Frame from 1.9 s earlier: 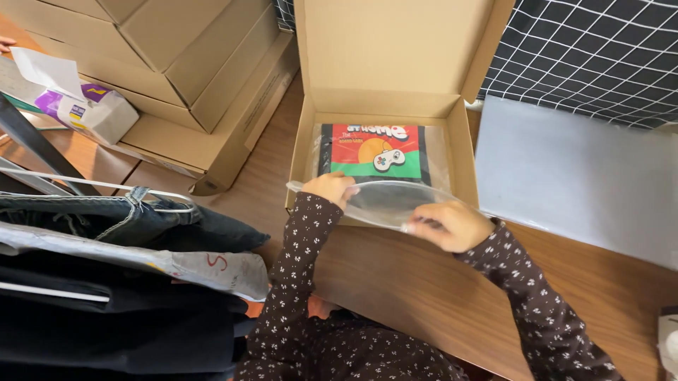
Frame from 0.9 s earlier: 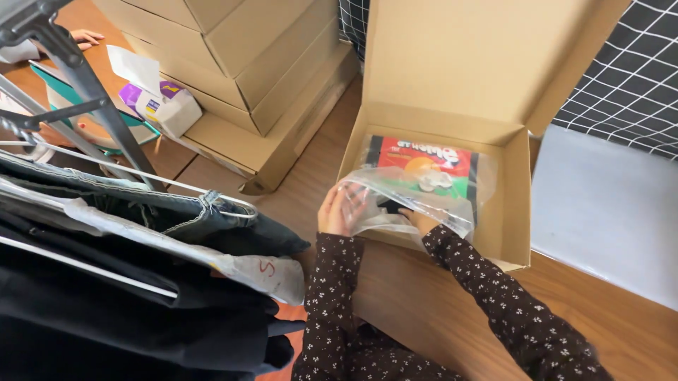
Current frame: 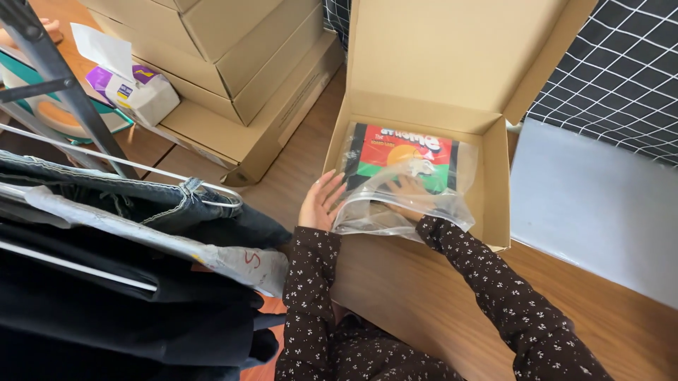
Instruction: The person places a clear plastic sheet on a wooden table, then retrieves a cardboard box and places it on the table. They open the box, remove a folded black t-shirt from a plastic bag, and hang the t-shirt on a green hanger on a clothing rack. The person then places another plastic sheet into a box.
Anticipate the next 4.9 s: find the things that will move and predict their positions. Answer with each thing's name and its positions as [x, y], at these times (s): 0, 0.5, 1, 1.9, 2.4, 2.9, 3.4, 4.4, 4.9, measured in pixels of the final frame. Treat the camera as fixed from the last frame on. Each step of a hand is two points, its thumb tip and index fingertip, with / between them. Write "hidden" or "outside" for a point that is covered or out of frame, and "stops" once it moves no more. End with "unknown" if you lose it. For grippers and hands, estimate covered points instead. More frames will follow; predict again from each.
black printed t-shirt: [404, 167] [407, 171] [428, 180] outside [589, 283] outside outside outside hidden
clear plastic zip bag: [405, 190] [408, 187] [452, 189] [414, 182] [414, 184] [419, 176] stops
left hand: [320, 180]/[333, 171] [355, 172]/[345, 168] [378, 139]/[374, 133] [356, 137]/[354, 129] [457, 192]/[445, 166] [452, 344]/[425, 291] outside outside outside
right hand: [383, 203]/[386, 181] [416, 172]/[414, 169] [452, 157]/[454, 141] [652, 245]/[657, 214] [619, 236]/[590, 205] [508, 337]/[468, 310] [422, 340]/[401, 310] outside outside

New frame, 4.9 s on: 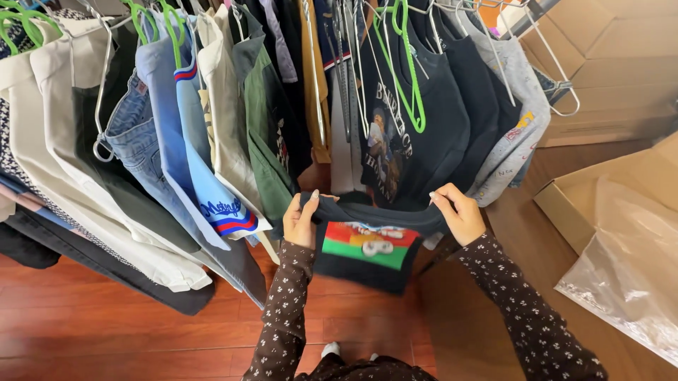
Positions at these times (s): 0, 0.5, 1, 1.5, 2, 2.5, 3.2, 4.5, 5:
black printed t-shirt: [369, 241] [372, 259] [362, 220] [359, 205] [358, 194] [385, 238] [367, 311] [405, 317] [425, 327]
green plastic hanger: [407, 66] [407, 66] [407, 66] [400, 47] [419, 38] [455, 118] [498, 225] [467, 247] [460, 253]
left hand: [318, 192]/[323, 204] [312, 189]/[308, 198] [313, 185]/[298, 179] [318, 155]/[313, 158] [319, 152]/[317, 155] [353, 183]/[347, 179] [411, 266]/[407, 260] [412, 246]/[412, 244] [421, 251]/[412, 252]
right hand: [434, 196]/[432, 202] [435, 222]/[444, 216] [428, 151]/[431, 142] [398, 114]/[405, 100] [412, 92]/[417, 104] [456, 184]/[462, 205] [518, 253]/[482, 258] [530, 256]/[512, 270] [509, 253]/[497, 264]

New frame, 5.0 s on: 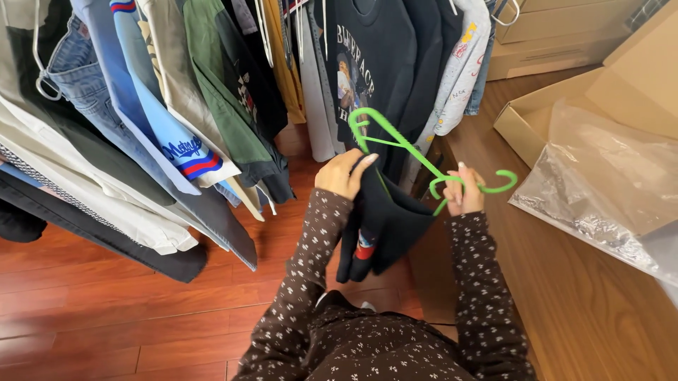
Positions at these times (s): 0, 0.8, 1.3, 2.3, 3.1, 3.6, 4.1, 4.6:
black printed t-shirt: [381, 228] [394, 236] [398, 232] [400, 205] [393, 224] [401, 234] [404, 218] [377, 208]
green plastic hanger: [418, 169] [426, 182] [428, 180] [432, 144] [383, 140] [400, 162] [412, 156] [409, 156]
left hand: [373, 158]/[367, 163] [360, 221]/[351, 212] [355, 217]/[366, 199] [387, 148]/[390, 149] [320, 149]/[325, 148] [343, 170]/[347, 170] [311, 151]/[316, 154] [328, 173]/[331, 173]
right hand: [466, 167]/[454, 178] [453, 158]/[453, 170] [460, 153]/[460, 165] [483, 140]/[477, 160] [435, 176]/[433, 172] [455, 156]/[439, 156] [451, 144]/[437, 149] [434, 142]/[425, 149]

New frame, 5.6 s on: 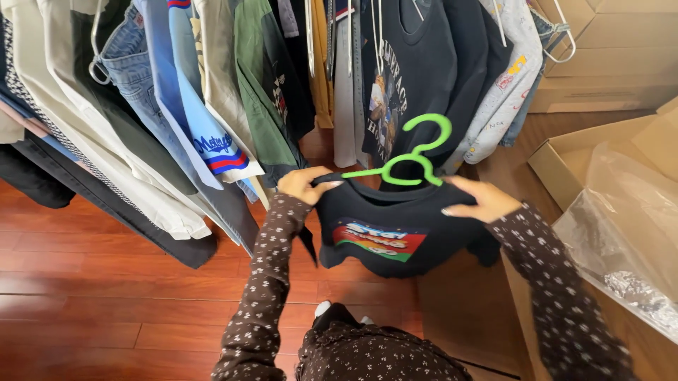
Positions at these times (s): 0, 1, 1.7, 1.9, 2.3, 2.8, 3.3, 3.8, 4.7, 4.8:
black printed t-shirt: [392, 231] [407, 236] [412, 156] [411, 113] [398, 45] [396, 65] [396, 65] hidden hidden hidden
clear plastic zip bag: [625, 238] [625, 238] [625, 238] [625, 238] [625, 238] [625, 238] [625, 238] [625, 238] [611, 251] [608, 259]
green plastic hanger: [405, 169] [413, 152] [418, 38] outside outside outside outside hidden hidden hidden
left hand: [337, 179]/[335, 177] [346, 164]/[345, 148] [393, 86]/[391, 82] [395, 48]/[394, 46] [398, 29]/[398, 27] [390, 30]/[395, 26] [501, 136]/[506, 145] [544, 242]/[544, 245] [514, 245]/[510, 245] [507, 241]/[503, 241]
right hand: [443, 211]/[441, 181] [465, 208]/[467, 214] [428, 102]/[432, 105] [429, 58]/[433, 62] [412, 17]/[419, 19] [448, 31]/[457, 19] [601, 243]/[602, 241] outside [619, 319]/[610, 323] [645, 348]/[633, 353]

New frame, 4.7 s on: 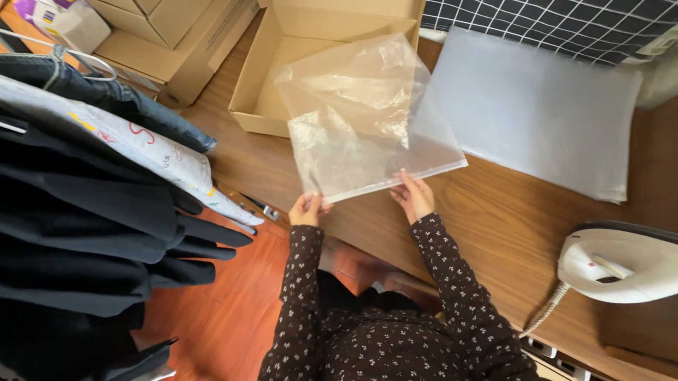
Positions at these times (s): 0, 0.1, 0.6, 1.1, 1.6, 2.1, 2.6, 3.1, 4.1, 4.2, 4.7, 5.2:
clear plastic zip bag: [362, 119] [367, 125] [382, 140] [411, 153] [449, 139] [511, 104] [505, 120] [505, 112] [507, 114] stops
left hand: [317, 194]/[317, 195] [309, 198]/[309, 198] [372, 216]/[369, 209] [344, 152]/[355, 150] [375, 135]/[374, 126] [469, 74]/[473, 58] [431, 125]/[430, 122] [441, 116]/[441, 117] [469, 132]/[466, 163] [474, 146]/[468, 169] [481, 153]/[484, 140] [424, 123]/[422, 103]
right hand: [404, 171]/[405, 175] [429, 168]/[430, 175] [422, 182]/[419, 173] [487, 191]/[491, 187] [537, 195]/[535, 187] [608, 171]/[632, 146] [512, 169]/[530, 159] [530, 176]/[535, 170] [539, 184]/[552, 174] [543, 180]/[555, 171] [558, 164]/[583, 164] [561, 164]/[590, 162]

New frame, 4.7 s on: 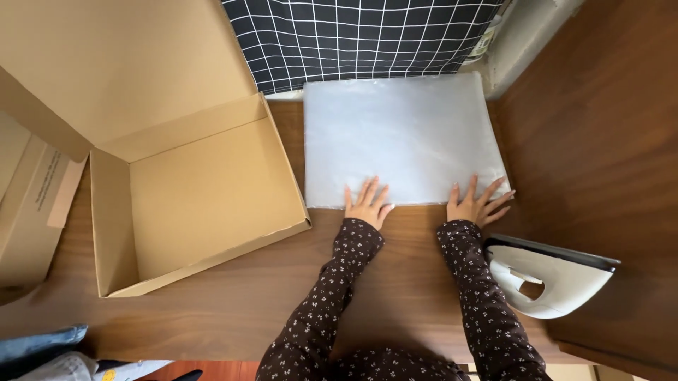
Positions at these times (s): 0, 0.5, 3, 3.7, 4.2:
left hand: [387, 204]/[385, 188] [324, 193]/[314, 173] [332, 135]/[318, 123] [334, 131]/[319, 119] [424, 119]/[421, 101]
right hand: [455, 187]/[475, 178] [458, 186]/[480, 175] [461, 159]/[480, 151] [451, 119]/[469, 109] [450, 115]/[466, 107]

